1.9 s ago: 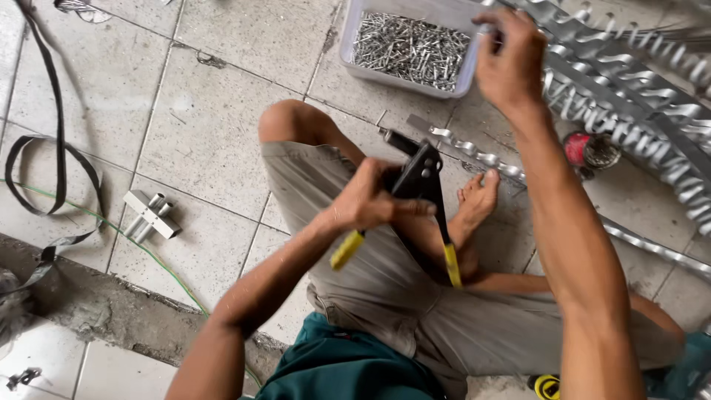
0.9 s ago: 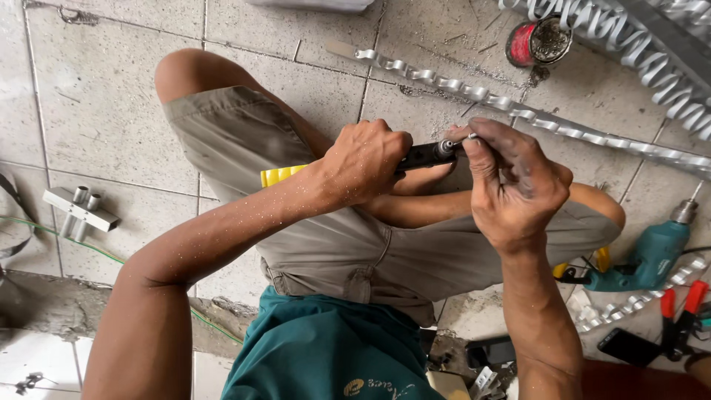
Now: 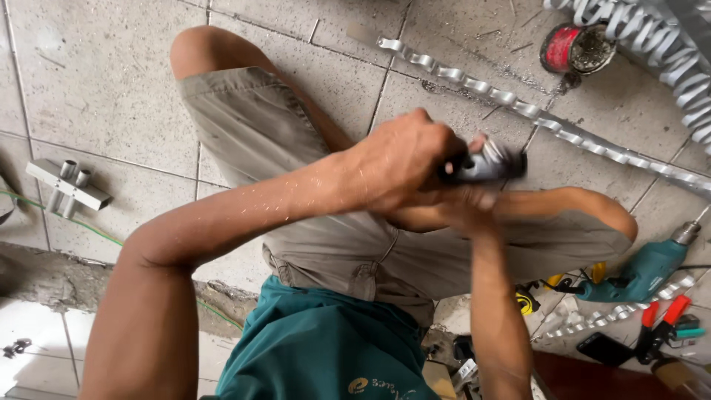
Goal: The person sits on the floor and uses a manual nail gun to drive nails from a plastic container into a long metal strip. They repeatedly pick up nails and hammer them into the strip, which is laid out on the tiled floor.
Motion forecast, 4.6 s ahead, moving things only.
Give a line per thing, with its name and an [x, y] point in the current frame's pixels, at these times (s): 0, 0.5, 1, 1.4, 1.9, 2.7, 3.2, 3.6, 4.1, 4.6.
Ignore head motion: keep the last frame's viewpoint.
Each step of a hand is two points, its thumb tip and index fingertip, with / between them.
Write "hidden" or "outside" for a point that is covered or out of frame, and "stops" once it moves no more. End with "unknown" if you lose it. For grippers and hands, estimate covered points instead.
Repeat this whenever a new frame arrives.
black rivet gun with yellow handles: [467, 168] [458, 103] [423, 104] [400, 93] [404, 94] [392, 83] [392, 85] [375, 95] [313, 70] [362, 90]
long wavy metal strip: [539, 116] [550, 122] [527, 100] [512, 101] stops
small silver rivet: [491, 150] [430, 35] [390, 49] hidden hidden hidden hidden hidden hidden hidden
left hand: [463, 193]/[443, 171] [398, 60]/[404, 44] [393, 55]/[394, 46] [351, 49]/[344, 24] [383, 31]/[404, 69] [361, 24]/[394, 65] [356, 20]/[394, 59] [375, 39]/[399, 70] [318, 87]/[323, 88] [372, 119]/[343, 96]
right hand: [426, 208]/[451, 160] [432, 155]/[426, 145] [410, 141]/[409, 141] [389, 125]/[399, 131] [369, 150]/[419, 110] [390, 130]/[400, 135] [394, 141]/[409, 133] [360, 140]/[392, 158] outside [454, 2]/outside

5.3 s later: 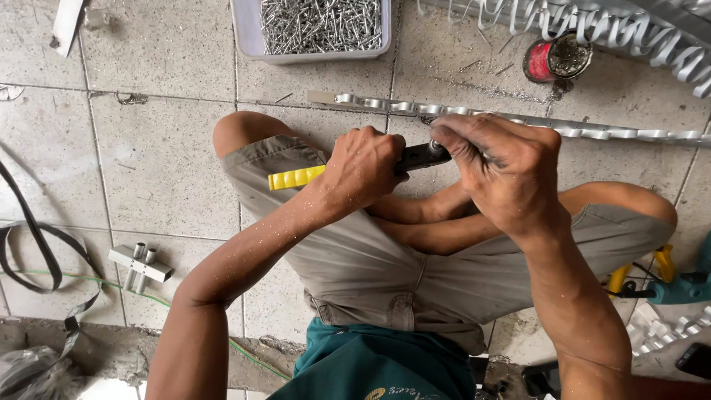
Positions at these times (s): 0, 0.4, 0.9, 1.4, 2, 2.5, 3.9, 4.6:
black rivet gun with yellow handles: [411, 158] [446, 120] [416, 132] [399, 121] [391, 137] [385, 138] [379, 129] [284, 123]
long wavy metal strip: [522, 121] [522, 121] [488, 115] [477, 110] [460, 114] stops
small silver rivet: [434, 142] [393, 49] [374, 98] hidden hidden hidden hidden hidden
left hand: [402, 175]/[388, 157] [451, 139]/[460, 80] [387, 109]/[382, 98] [378, 96]/[373, 93] [361, 97]/[393, 119] [350, 92]/[383, 114] [327, 100]/[380, 97] [289, 134]/[297, 127]
right hand: [434, 133]/[441, 120] [412, 165]/[407, 147] [407, 144]/[426, 138] [398, 139]/[406, 125] [402, 166]/[408, 148] [405, 175]/[412, 170] [395, 162]/[402, 164] [301, 25]/[293, 15]

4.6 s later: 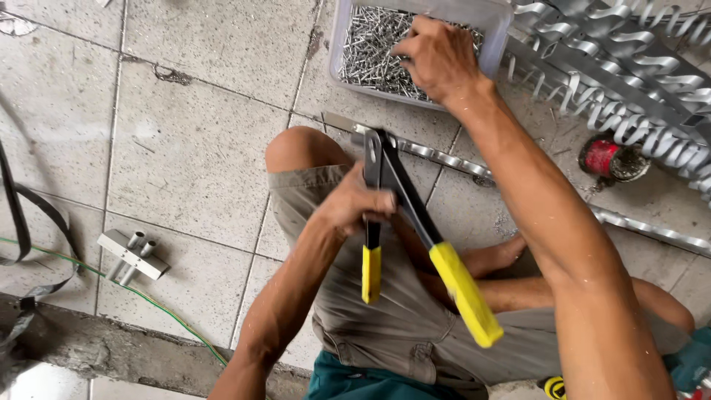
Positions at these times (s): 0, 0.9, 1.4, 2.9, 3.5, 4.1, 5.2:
black rivet gun with yellow handles: [387, 183] [473, 235] [471, 238] [469, 200] [435, 173] [440, 186] [448, 192]
long wavy metal strip: [489, 174] [489, 174] [489, 174] [509, 187] stops
small silver rivet: hidden [541, 277] [541, 284] [431, 159] hidden hidden hidden
left hand: [397, 202]/[392, 185] [460, 253]/[452, 232] [459, 251]/[452, 235] [426, 152]/[429, 152] [423, 180]/[407, 158] [416, 166]/[428, 150] [417, 151]/[442, 175]
right hand: [398, 63]/[394, 51] [549, 271]/[569, 267] [556, 282]/[570, 271] [463, 218]/[479, 209] [434, 198]/[460, 147] [449, 228]/[453, 222] [460, 232]/[473, 229]

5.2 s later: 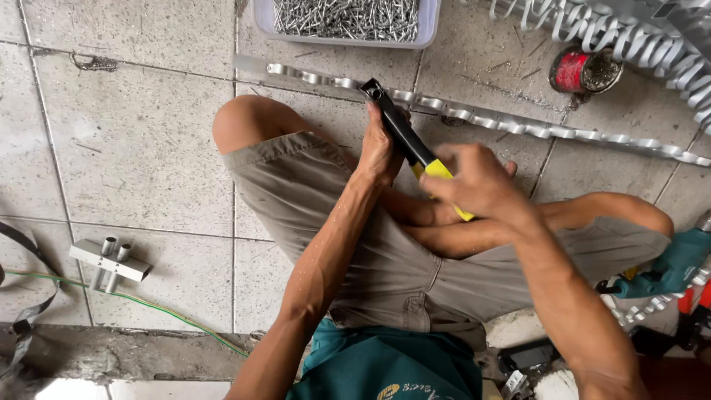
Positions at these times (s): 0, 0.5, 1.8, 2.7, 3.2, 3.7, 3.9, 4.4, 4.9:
black rivet gun with yellow handles: [409, 138] [404, 137] [342, 115] [422, 178] [438, 172] [474, 150] [432, 137] [420, 132] [381, 133]
long wavy metal strip: [472, 117] [472, 117] [472, 117] [472, 117] [472, 117] [444, 113] [462, 117] [458, 116] [449, 119]
small silver rivet: hidden hidden hidden [488, 196] [413, 126] [423, 86] [382, 105] hidden hidden
left hand: [368, 99]/[401, 122] [365, 98]/[397, 118] [348, 124]/[346, 138] [424, 198]/[400, 174] [485, 201]/[460, 159] [384, 121]/[390, 86] [395, 105]/[382, 99] [389, 101]/[382, 101] [361, 98]/[383, 119]
right hand: [427, 178]/[441, 172] [407, 189]/[430, 182] outside [488, 202]/[502, 189] [482, 253]/[555, 122] [455, 166]/[475, 135] [422, 156]/[439, 130] [416, 149]/[433, 131] [401, 171]/[393, 89]

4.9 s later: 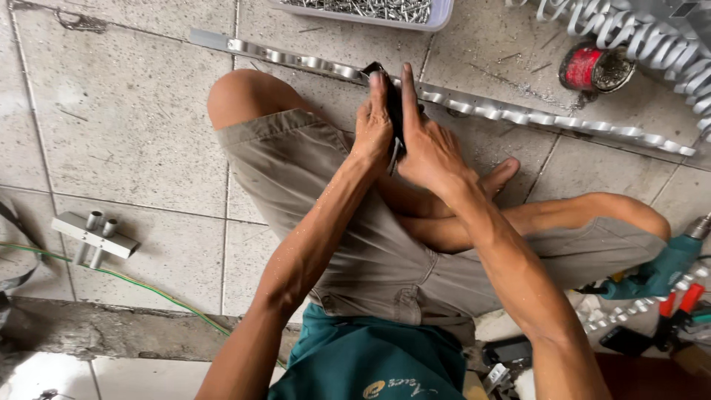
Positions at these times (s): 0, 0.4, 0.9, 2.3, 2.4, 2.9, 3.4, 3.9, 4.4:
black rivet gun with yellow handles: [394, 114] [406, 124] [405, 116] [400, 125] [395, 128] [379, 132] [405, 143] [443, 161] [547, 125]
small silver rivet: hidden hidden hidden hidden hidden hidden [450, 23] [546, 194] [475, 135]
left hand: [377, 75]/[397, 100] [382, 81]/[417, 107] [389, 77]/[416, 102] [343, 76]/[414, 94] [375, 77]/[414, 84] [399, 155]/[383, 154] [422, 169]/[386, 158] [422, 173]/[418, 164] [619, 189]/[548, 146]
right hand: [412, 156]/[410, 68] [411, 164]/[417, 166] [408, 153]/[421, 154] [405, 160]/[418, 174] [393, 171]/[415, 186] outside [468, 9]/[480, 18] [551, 191]/[566, 185] [462, 177]/[476, 141]

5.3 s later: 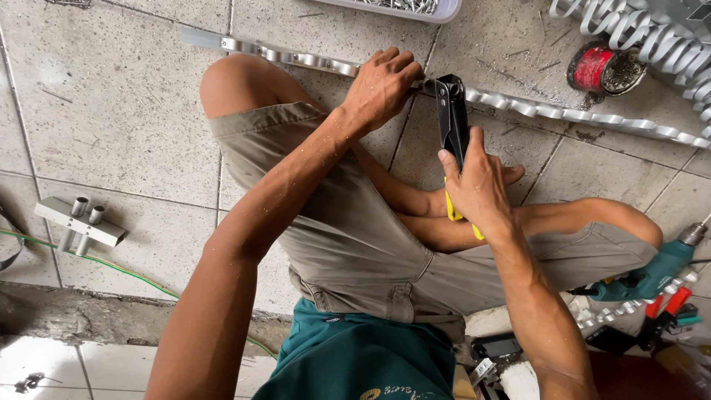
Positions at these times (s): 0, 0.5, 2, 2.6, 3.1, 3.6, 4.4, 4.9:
black rivet gun with yellow handles: [454, 133] [453, 119] [424, 117] [428, 114] [425, 120] [374, 140] [330, 117] [446, 176]
long wavy metal strip: [471, 96] [464, 94] [455, 85] stops
left hand: [421, 80]/[414, 78] [411, 80]/[411, 78] [397, 69]/[434, 97] [397, 74]/[434, 96] [381, 66]/[435, 85] [352, 78]/[382, 90] [373, 128]/[347, 134] [455, 197]/[423, 164]
right hand: [445, 155]/[464, 145] [455, 146]/[472, 127] [427, 170]/[445, 152] [432, 173]/[440, 166] [424, 164]/[442, 162] [382, 192]/[415, 214] outside [547, 216]/[562, 207]

